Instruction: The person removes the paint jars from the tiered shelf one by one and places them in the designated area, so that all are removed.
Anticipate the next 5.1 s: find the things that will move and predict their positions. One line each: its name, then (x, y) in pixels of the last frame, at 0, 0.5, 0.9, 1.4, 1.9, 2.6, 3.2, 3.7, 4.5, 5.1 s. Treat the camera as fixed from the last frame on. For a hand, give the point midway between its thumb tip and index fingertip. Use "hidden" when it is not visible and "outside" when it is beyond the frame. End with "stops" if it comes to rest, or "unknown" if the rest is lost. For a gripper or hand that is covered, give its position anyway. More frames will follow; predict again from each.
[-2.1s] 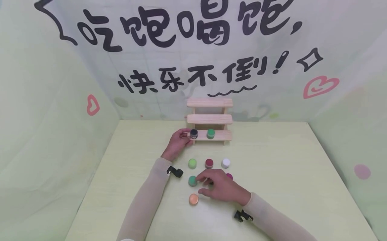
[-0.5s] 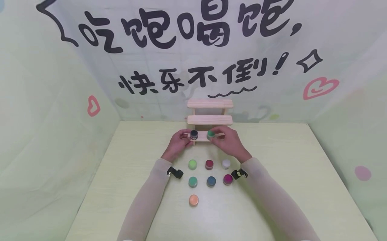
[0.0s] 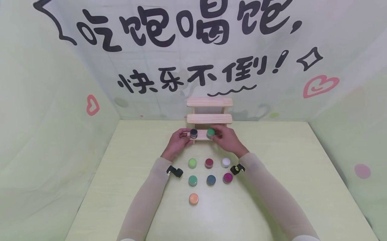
green paint jar: (210, 134) (211, 135) (212, 138) (212, 148) (210, 160) (212, 178) (212, 191) (214, 195) stops
right hand: (211, 132) (212, 136) (213, 140) (213, 148) (212, 162) (213, 182) (214, 193) (214, 199) (214, 188) (210, 174)

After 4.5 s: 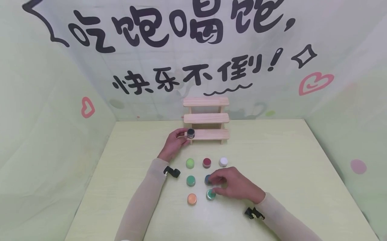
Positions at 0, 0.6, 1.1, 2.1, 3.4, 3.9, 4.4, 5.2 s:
black paint jar: (190, 133) (190, 133) (190, 133) (191, 134) (200, 142) (205, 150) (212, 160) (221, 176)
right hand: (211, 188) (207, 174) (202, 156) (192, 134) (200, 143) (205, 152) (212, 162) (222, 179)

